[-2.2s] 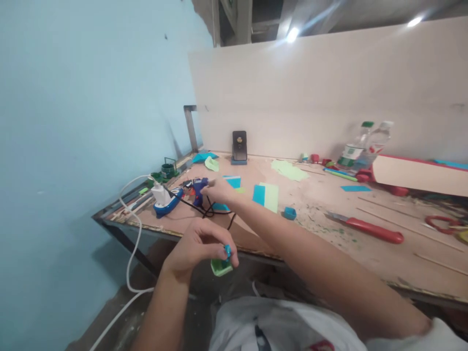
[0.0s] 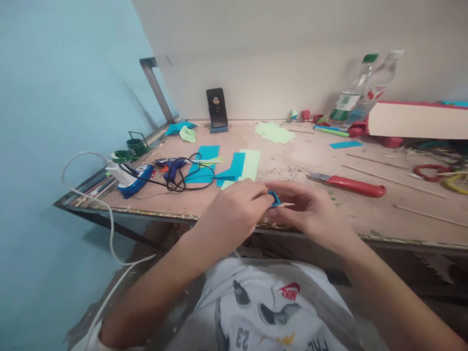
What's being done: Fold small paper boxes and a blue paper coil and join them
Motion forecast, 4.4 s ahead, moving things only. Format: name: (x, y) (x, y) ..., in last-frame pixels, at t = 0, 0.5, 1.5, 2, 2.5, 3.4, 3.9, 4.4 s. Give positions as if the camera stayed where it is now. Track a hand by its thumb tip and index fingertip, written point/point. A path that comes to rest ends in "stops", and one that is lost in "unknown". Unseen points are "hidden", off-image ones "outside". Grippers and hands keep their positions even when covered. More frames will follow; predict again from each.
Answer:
light green paper box with blue coil: hidden hidden (253, 196) (262, 195) (267, 190) (268, 191) (267, 192) (262, 189)
small blue paper box: (274, 199) (279, 200) (283, 197) (281, 194) (291, 194) (298, 194) stops
left hand: (266, 201)/(267, 210) (261, 203)/(268, 209) (255, 206)/(255, 192) (264, 204)/(270, 187) (270, 199)/(271, 183) (274, 202)/(270, 186) (275, 202)/(270, 187) (271, 197)/(266, 183)
right hand: (267, 213)/(259, 188) (272, 211)/(264, 184) (278, 210)/(273, 190) (276, 207)/(277, 185) (276, 202)/(274, 187) (278, 197)/(275, 189) (278, 198)/(276, 192) (278, 207)/(276, 189)

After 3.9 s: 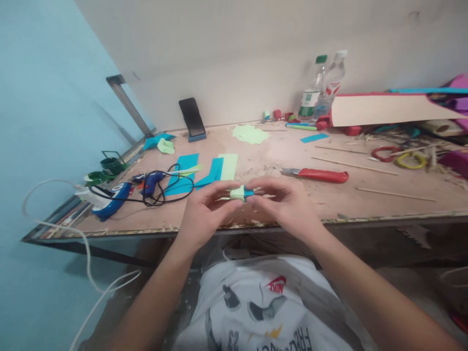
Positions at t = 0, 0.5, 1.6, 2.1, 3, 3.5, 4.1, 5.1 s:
light green paper box with blue coil: (238, 193) (232, 191) (234, 196) (235, 185) (240, 191) (238, 189) (242, 189) (248, 185)
left hand: (245, 202)/(240, 188) (240, 197)/(237, 185) (239, 194)/(242, 186) (240, 194)/(232, 178) (243, 197)/(251, 188) (240, 198)/(246, 181) (242, 192)/(244, 183) (242, 190)/(247, 178)
right hand: (247, 198)/(245, 191) (245, 206)/(243, 189) (247, 202)/(241, 197) (247, 199)/(241, 178) (254, 205)/(241, 182) (253, 203)/(244, 184) (252, 202)/(246, 204) (257, 204)/(250, 169)

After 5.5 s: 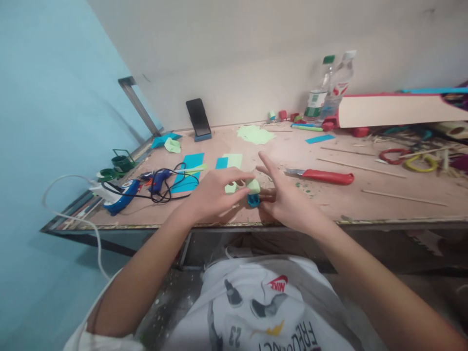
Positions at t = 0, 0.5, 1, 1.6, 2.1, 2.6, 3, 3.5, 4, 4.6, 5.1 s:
light green paper box with blue coil: (253, 186) (253, 186) (249, 187) (232, 203) (237, 186) (252, 189) (250, 193) (245, 193) (238, 191) (239, 185) (242, 182)
left hand: (250, 189)/(256, 180) (253, 191)/(256, 182) (250, 186)/(249, 181) (243, 187)/(240, 183) (236, 190)/(238, 185) (252, 186)/(259, 184) (250, 189)/(259, 189) (246, 191)/(254, 191) (236, 189)/(242, 184) (234, 184)/(240, 179) (238, 183)/(243, 177)
right hand: (263, 202)/(259, 152) (252, 204)/(257, 155) (257, 200)/(252, 158) (257, 205)/(247, 169) (258, 200)/(242, 187) (260, 205)/(248, 171) (259, 206)/(245, 171) (261, 207)/(243, 175) (264, 201)/(247, 171) (265, 202)/(246, 176) (259, 202)/(257, 196)

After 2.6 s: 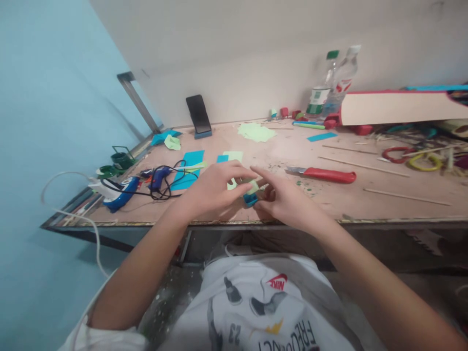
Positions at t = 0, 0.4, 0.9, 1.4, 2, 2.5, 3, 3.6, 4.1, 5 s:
light green paper box with blue coil: (252, 187) (250, 191) (246, 191) (238, 189) (239, 183) (242, 179) (236, 174) (215, 165) (223, 188) (222, 187)
left hand: (252, 184)/(259, 182) (250, 187)/(259, 187) (247, 189)/(254, 189) (236, 186)/(242, 182) (233, 182)/(240, 177) (238, 180)/(243, 175) (229, 176)/(236, 169) (208, 163)/(212, 156) (224, 188)/(228, 186) (242, 205)/(248, 194)
right hand: (260, 203)/(248, 168) (259, 204)/(246, 169) (261, 205)/(244, 172) (264, 199)/(247, 168) (265, 200)/(246, 173) (260, 200)/(258, 195) (261, 200)/(256, 199) (260, 201)/(252, 199) (265, 199)/(251, 185) (258, 201)/(244, 180)

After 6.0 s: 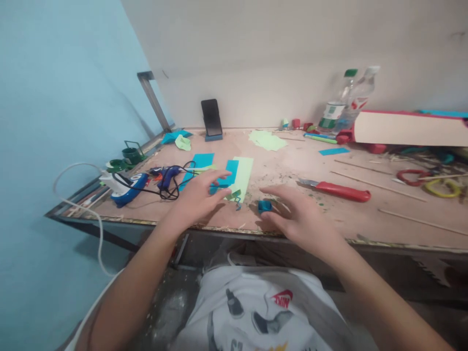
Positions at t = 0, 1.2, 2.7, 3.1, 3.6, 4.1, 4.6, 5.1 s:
light green paper box with blue coil: (235, 195) (266, 191) (260, 178) (252, 179) (223, 163) (222, 174) (222, 177) (203, 170)
small blue paper box: (265, 206) (265, 208) (267, 211) (266, 205) (265, 198) (283, 225) stops
left hand: (231, 188)/(231, 181) (266, 192)/(267, 186) (260, 182)/(256, 174) (254, 178)/(245, 172) (223, 159)/(217, 153) (220, 169)/(214, 165) (220, 173)/(216, 168) (198, 164)/(196, 163)
right hand: (267, 209)/(258, 194) (284, 197)/(276, 199) (267, 208)/(265, 194) (254, 218)/(252, 209) (267, 204)/(259, 201) (256, 202)/(253, 199) (238, 209)/(236, 211) (257, 207)/(256, 208)

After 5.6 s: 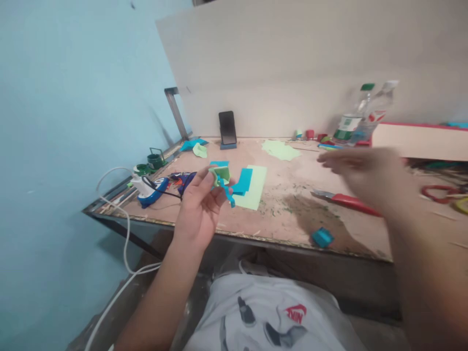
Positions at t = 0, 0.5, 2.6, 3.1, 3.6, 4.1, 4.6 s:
light green paper box with blue coil: (221, 175) (237, 184) (214, 184) (224, 186) (235, 184) (246, 185) (253, 183)
small blue paper box: (322, 238) (322, 238) (322, 238) (322, 238) (322, 238) (290, 224) (291, 220)
left hand: (215, 169)/(212, 169) (235, 179)/(232, 177) (208, 177)/(207, 173) (219, 182)/(217, 177) (233, 180)/(227, 175) (250, 181)/(241, 174) (257, 179)/(249, 173)
right hand: (314, 167)/(311, 165) (250, 228)/(247, 224) (332, 224)/(324, 235) (377, 218)/(371, 218) unknown

